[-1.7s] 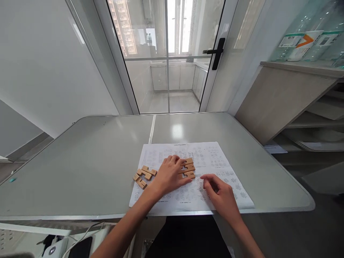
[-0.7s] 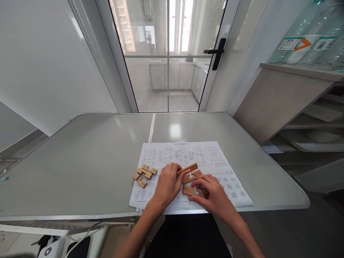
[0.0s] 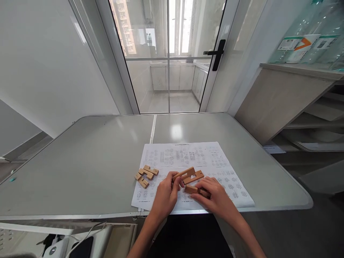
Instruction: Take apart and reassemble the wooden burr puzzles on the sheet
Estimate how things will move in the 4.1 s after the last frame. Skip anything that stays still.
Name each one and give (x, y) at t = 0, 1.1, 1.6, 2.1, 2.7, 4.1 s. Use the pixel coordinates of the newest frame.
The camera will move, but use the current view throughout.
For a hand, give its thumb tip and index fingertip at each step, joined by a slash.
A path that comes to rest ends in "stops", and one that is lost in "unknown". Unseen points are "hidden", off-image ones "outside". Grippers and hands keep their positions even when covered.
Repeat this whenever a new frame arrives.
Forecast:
dark wooden slotted puzzle piece: (184, 173) (190, 182) (192, 181) (193, 181) (194, 181) (187, 171)
left hand: (180, 178)/(183, 179) (189, 192)/(191, 188) (189, 191)/(193, 189) (189, 193)/(192, 188) (194, 191)/(199, 174) (183, 182)/(189, 165)
right hand: (192, 194)/(197, 194) (199, 186)/(205, 200) (199, 186)/(204, 197) (200, 185)/(204, 196) (197, 187)/(199, 195) (197, 190)/(202, 199)

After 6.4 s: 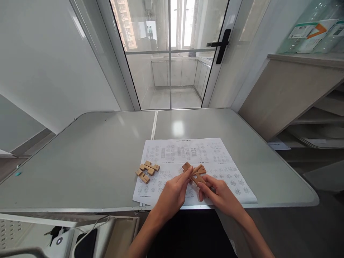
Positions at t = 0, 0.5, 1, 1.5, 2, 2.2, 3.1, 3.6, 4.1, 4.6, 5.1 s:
dark wooden slotted puzzle piece: (196, 170) (196, 169) (197, 169) (197, 167) (197, 169) (197, 169) (187, 164) (185, 163) (186, 164) (189, 173) (190, 178)
dark wooden notched piece marked 1: (194, 176) (195, 176) (195, 176) (196, 175) (195, 176) (195, 176) (188, 173) (185, 172) (186, 174) (194, 183) (196, 187)
dark wooden notched puzzle piece: (200, 171) (200, 171) (200, 171) (200, 171) (200, 171) (200, 171) (198, 173) (199, 174) (209, 164) (208, 172) (208, 176)
left hand: (188, 183)/(194, 167) (188, 182)/(194, 164) (189, 181)/(194, 163) (189, 180)/(197, 165) (189, 180)/(199, 166) (189, 180)/(198, 166) (181, 170)/(184, 162) (178, 169)/(181, 161) (179, 169)/(183, 162) (189, 178)/(195, 171) (192, 182)/(196, 177)
right hand: (198, 182)/(199, 192) (197, 182)/(205, 195) (198, 183)/(208, 195) (198, 183)/(207, 195) (199, 184)/(207, 196) (199, 184)/(206, 196) (200, 177)/(197, 168) (200, 178)/(197, 175) (216, 169)/(212, 171) (217, 175)/(209, 170) (215, 178)/(207, 175)

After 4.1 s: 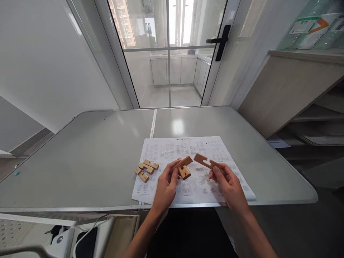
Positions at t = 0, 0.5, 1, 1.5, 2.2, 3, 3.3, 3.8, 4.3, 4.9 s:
dark wooden slotted puzzle piece: (185, 163) (188, 172) (189, 177) (187, 181) (199, 188) (202, 187) (202, 191) stops
dark wooden notched piece marked 1: (184, 172) (193, 181) (195, 185) (195, 193) (191, 181) (197, 197) (196, 198) (196, 201) (199, 201) (199, 201)
dark wooden notched puzzle piece: (207, 163) (207, 171) (206, 175) (201, 184) (192, 188) (195, 190) (193, 193) (190, 195) stops
left hand: (178, 168)/(181, 161) (188, 176)/(194, 169) (191, 180)/(195, 175) (191, 185)/(192, 182) (196, 196)/(194, 169) (187, 173)/(198, 186) (192, 177)/(194, 186) (191, 177)/(195, 187) (190, 179)/(198, 184) (189, 180)/(195, 185)
right hand: (215, 167)/(210, 169) (215, 173)/(208, 168) (213, 176)/(205, 173) (209, 181)/(201, 180) (203, 184)/(198, 186) (206, 181)/(199, 183) (205, 183)/(199, 185) (202, 187)/(197, 188) (201, 185)/(198, 182) (202, 183)/(198, 182)

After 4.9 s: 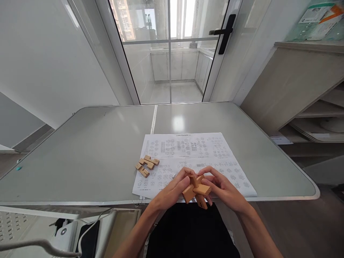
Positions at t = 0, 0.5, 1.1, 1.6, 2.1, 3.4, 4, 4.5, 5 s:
dark wooden slotted puzzle piece: (202, 189) (204, 189) (202, 185) (212, 156) (221, 145) (232, 138) stops
dark wooden notched piece marked 1: (200, 196) (205, 195) (203, 192) (210, 159) (220, 149) (232, 139) stops
dark wooden notched puzzle piece: (191, 191) (194, 194) (194, 190) (208, 159) (217, 147) (230, 138) stops
light wooden notched block: (142, 170) (142, 170) (142, 170) (142, 170) (142, 170) (142, 170) (142, 170) (148, 166) (169, 173)
light wooden notched block: (147, 163) (147, 163) (147, 163) (147, 163) (147, 163) (147, 163) (147, 163) (149, 163) (172, 169)
light wooden notched block: (152, 160) (152, 160) (152, 160) (152, 160) (152, 160) (152, 160) (152, 160) (153, 160) (175, 168)
left hand: (190, 176)/(196, 180) (196, 180)/(197, 183) (192, 173)/(194, 176) (187, 167)/(189, 164) (189, 169)/(192, 171) (190, 171)/(193, 173) (156, 169)/(149, 160) (159, 164)/(146, 152) (178, 174)/(175, 158)
right hand: (202, 179)/(199, 177) (204, 178)/(199, 177) (205, 176)/(199, 177) (217, 164)/(217, 162) (224, 152)/(225, 151) (218, 170)/(216, 171) (222, 168)/(219, 168) stops

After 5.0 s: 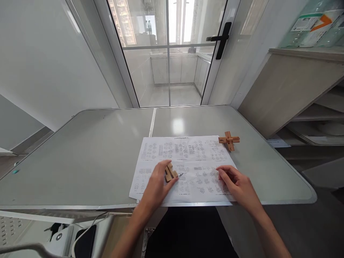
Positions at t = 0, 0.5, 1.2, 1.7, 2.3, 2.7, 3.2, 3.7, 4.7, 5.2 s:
light wooden notched block: (167, 176) (169, 183) (168, 182) (170, 184) (170, 185) (172, 188) (174, 191) (173, 191) stops
light wooden notched block: (173, 171) (184, 176) (184, 175) (186, 178) (175, 175) (173, 185) stops
left hand: (175, 178)/(173, 162) (176, 193)/(172, 166) (172, 192)/(167, 172) (176, 195)/(169, 173) (176, 195)/(168, 173) (178, 200)/(171, 175) (178, 203)/(173, 177) (178, 204)/(172, 178) stops
right hand: (220, 171)/(217, 173) (220, 170)/(217, 173) (186, 183)/(186, 178) (192, 179)/(185, 179) (185, 181)/(179, 176) (181, 187)/(176, 182) stops

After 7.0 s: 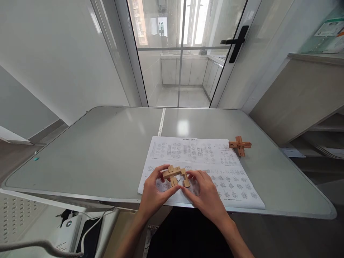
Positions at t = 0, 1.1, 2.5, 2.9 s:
light wooden notched block: (173, 178) (173, 180) (175, 186) (174, 186)
light wooden notched block: (185, 178) (184, 177) (180, 179) (177, 180)
light wooden notched block: (172, 173) (170, 175) (172, 181) (172, 182)
left hand: (178, 185)/(170, 167) (179, 187)/(170, 169) (180, 190)/(180, 176) (181, 201)/(172, 175)
right hand: (184, 185)/(186, 175) (189, 172)/(186, 181) (180, 185)/(179, 190) (183, 183)/(179, 178)

